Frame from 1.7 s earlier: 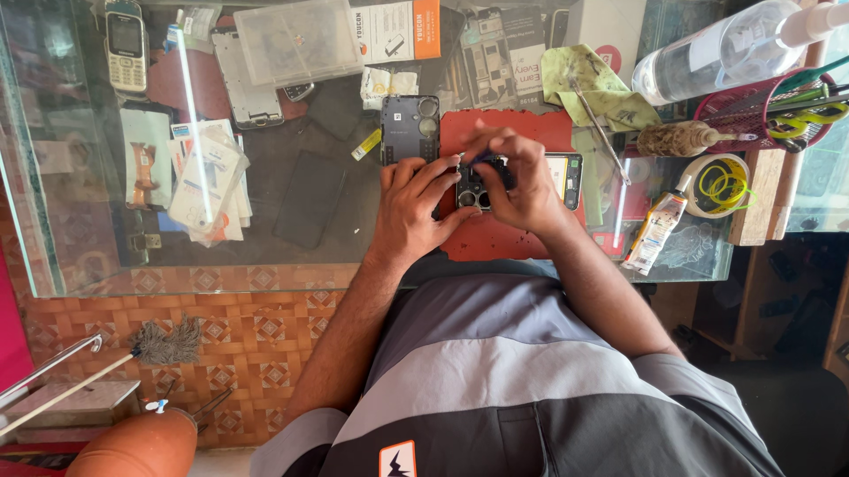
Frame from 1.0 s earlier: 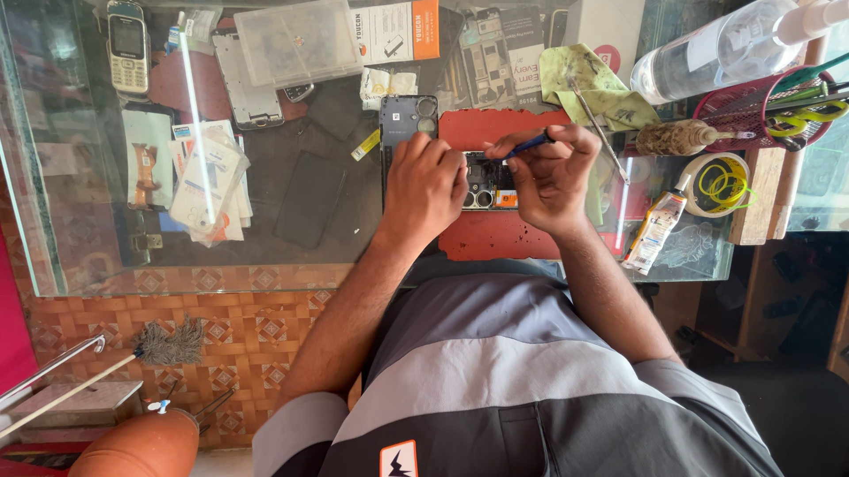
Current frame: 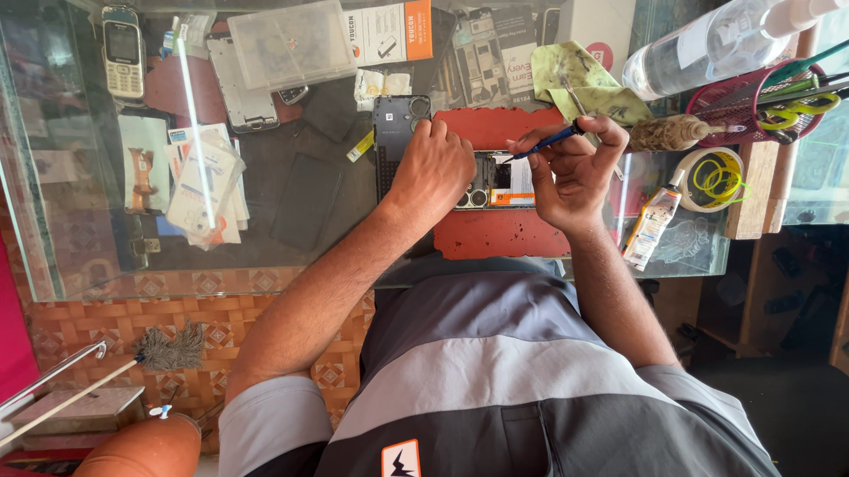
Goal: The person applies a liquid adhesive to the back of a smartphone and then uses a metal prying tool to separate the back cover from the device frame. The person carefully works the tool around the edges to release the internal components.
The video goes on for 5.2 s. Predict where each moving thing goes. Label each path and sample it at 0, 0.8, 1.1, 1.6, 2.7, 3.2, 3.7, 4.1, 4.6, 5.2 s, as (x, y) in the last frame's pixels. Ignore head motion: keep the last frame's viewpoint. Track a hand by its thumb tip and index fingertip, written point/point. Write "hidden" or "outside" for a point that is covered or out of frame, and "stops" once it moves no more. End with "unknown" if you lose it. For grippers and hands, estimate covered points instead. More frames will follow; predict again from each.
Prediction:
blue precision screwdriver: (552, 139) (550, 141) (549, 142) (518, 138) (465, 162) (471, 158) (462, 191) (456, 214) (511, 157) (545, 130)
left hand: (446, 159)/(442, 166) (457, 177)/(446, 167) (449, 161)/(444, 166) (450, 162)/(448, 157) (470, 228)/(430, 132) (473, 221)/(433, 133) (472, 221)/(438, 135) (454, 207)/(435, 132) (461, 188)/(446, 147) (453, 162)/(449, 164)
right hand: (534, 154)/(579, 123) (532, 157)/(577, 123) (532, 156)/(577, 123) (498, 154)/(546, 124) (452, 166)/(477, 141) (474, 166)/(472, 147) (463, 154)/(471, 134) (468, 192)/(438, 171) (493, 157)/(501, 145) (517, 140)/(527, 127)

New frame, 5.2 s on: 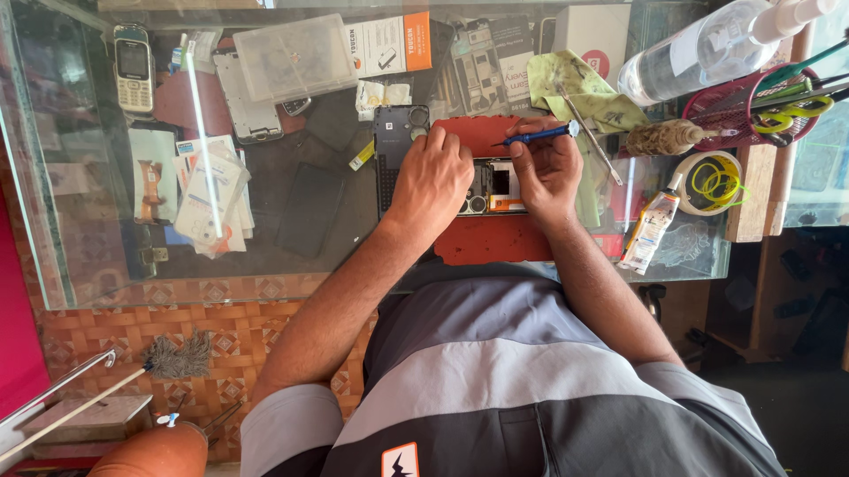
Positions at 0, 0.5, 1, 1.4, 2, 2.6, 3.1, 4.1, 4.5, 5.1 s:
blue precision screwdriver: (541, 135) (501, 168) (474, 192) hidden hidden hidden (499, 166) (550, 145) (546, 147) (532, 152)
left hand: (452, 168)/(448, 169) (452, 197)/(457, 151) (461, 215)/(438, 153) (460, 213)/(437, 151) (463, 215)/(432, 144) (464, 213)/(434, 146) (455, 196)/(448, 167) (455, 190)/(454, 195) (463, 201)/(458, 184) (456, 180)/(451, 181)
right hand: (514, 145)/(524, 132) (488, 188)/(534, 143) (470, 199)/(477, 174) (462, 195)/(463, 183) (471, 188)/(461, 173) (485, 193)/(474, 181) (495, 177)/(519, 145) (536, 158)/(580, 118) (532, 160)/(575, 113) (521, 169)/(561, 126)

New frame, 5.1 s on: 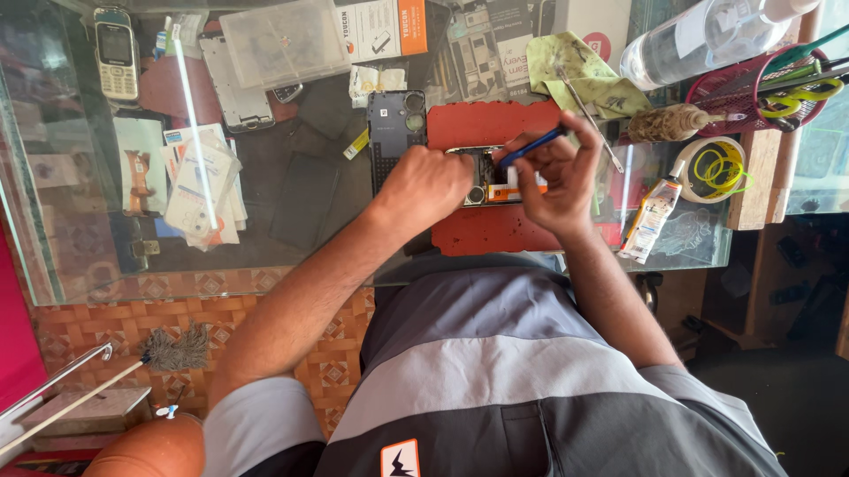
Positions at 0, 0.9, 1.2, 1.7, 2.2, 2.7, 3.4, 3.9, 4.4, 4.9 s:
blue precision screwdriver: (532, 144) hidden hidden (457, 170) (458, 174) (467, 171) (498, 179) (491, 194) (473, 195) (473, 194)
left hand: (454, 173)/(449, 174) (451, 213)/(430, 147) (452, 211)/(436, 148) (453, 211)/(434, 146) (451, 208)/(431, 144) (452, 207)/(432, 145) (453, 209)/(438, 141) stops
right hand: (521, 161)/(562, 117) (459, 197)/(471, 186) (465, 193)/(459, 190) (452, 177)/(464, 148) (445, 184)/(466, 155) (464, 179)/(465, 148) (483, 194)/(518, 171) (466, 199)/(497, 172) (453, 208)/(471, 198) (469, 207)/(471, 204)

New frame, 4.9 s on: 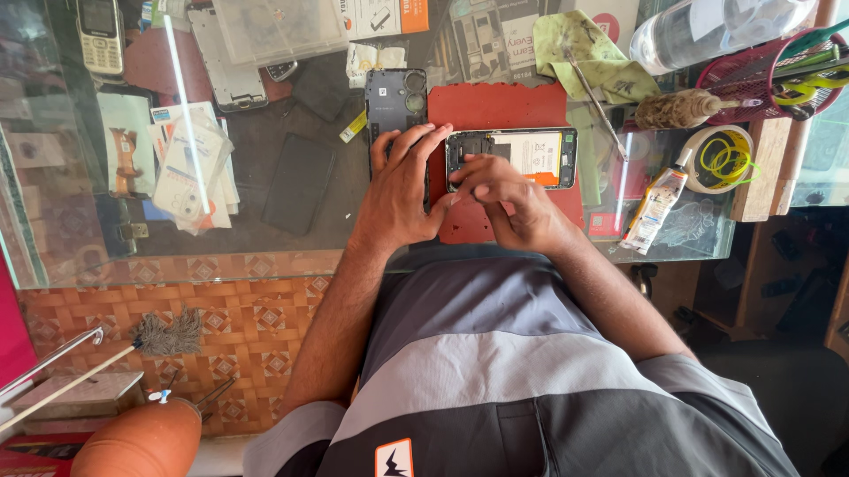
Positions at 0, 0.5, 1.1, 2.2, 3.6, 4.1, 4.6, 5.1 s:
blue precision screwdriver: (478, 184) (478, 183) (478, 182) (458, 192) (459, 193) (460, 187) (462, 182) (559, 138)
dark phone back cover: (397, 119) (397, 119) (397, 119) (396, 125) (372, 136) stops
left hand: (456, 197)/(442, 129) (454, 200)/(442, 130) (453, 201)/(442, 131) (433, 203)/(430, 137) (447, 198)/(437, 142) (449, 194)/(436, 139) (448, 195)/(435, 137) (464, 202)/(453, 140)
right hand: (473, 198)/(477, 194) (469, 190)/(487, 165) (465, 197)/(487, 163) (462, 205)/(473, 196) (452, 214)/(466, 193) (467, 205)/(464, 201) (454, 189)/(473, 165) (555, 158)/(575, 105)

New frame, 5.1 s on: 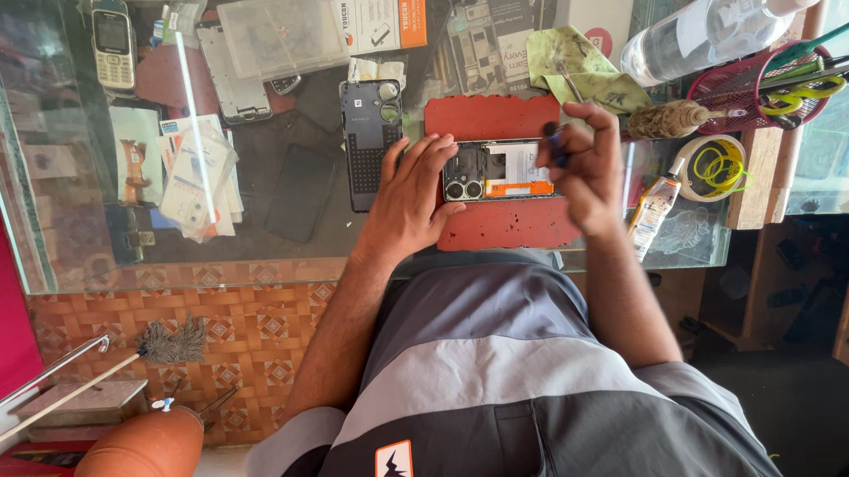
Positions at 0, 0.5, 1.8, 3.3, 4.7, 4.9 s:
blue precision screwdriver: (556, 146) (596, 168) (590, 158) (582, 220) (604, 208) (592, 209)
opened smartphone: (503, 170) (519, 168) (518, 172) (526, 195) (541, 196) (534, 195)
left hand: (464, 208)/(453, 147) (474, 200)/(455, 166) (506, 213)/(460, 137) (460, 174)/(457, 163) (371, 153)/(374, 141) (396, 143)/(393, 133)
right hand: (552, 165)/(571, 114) (550, 206)/(566, 151) (548, 157)/(571, 166) (594, 203)/(592, 203) (610, 201)/(605, 191) (603, 204)/(597, 190)

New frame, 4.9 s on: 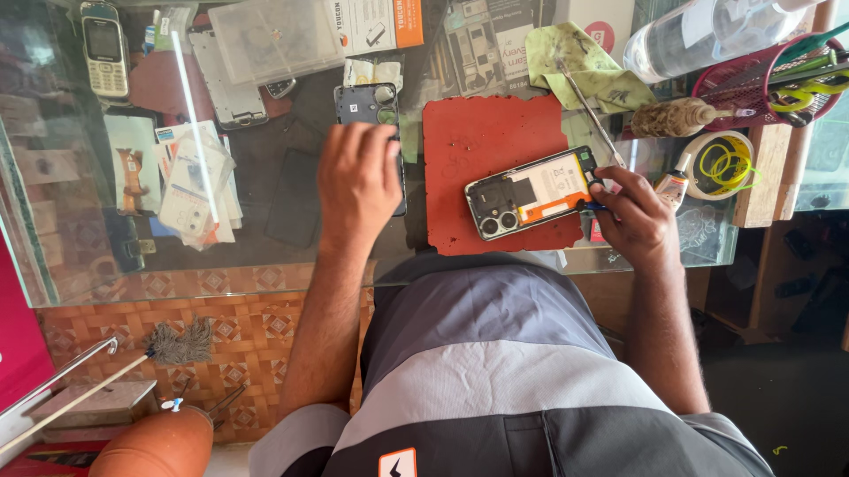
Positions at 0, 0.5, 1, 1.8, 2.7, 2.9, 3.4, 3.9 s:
blue precision screwdriver: (592, 207) (572, 210) (572, 209) (554, 214) (625, 167) (604, 172) (578, 177) (561, 170)
opened smartphone: (533, 193) (515, 192) (513, 191) (497, 191) (492, 170) (491, 161) stops
left hand: (391, 144)/(388, 134) (444, 144)/(448, 135) (372, 150)/(370, 143) (443, 135)/(437, 134) (500, 208)/(502, 167) (502, 198)/(503, 159) (398, 166)/(396, 124) (451, 199)/(430, 138)
right hand: (603, 201)/(597, 187) (581, 212)/(574, 190) (580, 208)/(572, 190) (563, 214)/(553, 190) (604, 172)/(611, 164) (587, 177)/(633, 161) (560, 184)/(606, 174) (548, 180)/(593, 165)

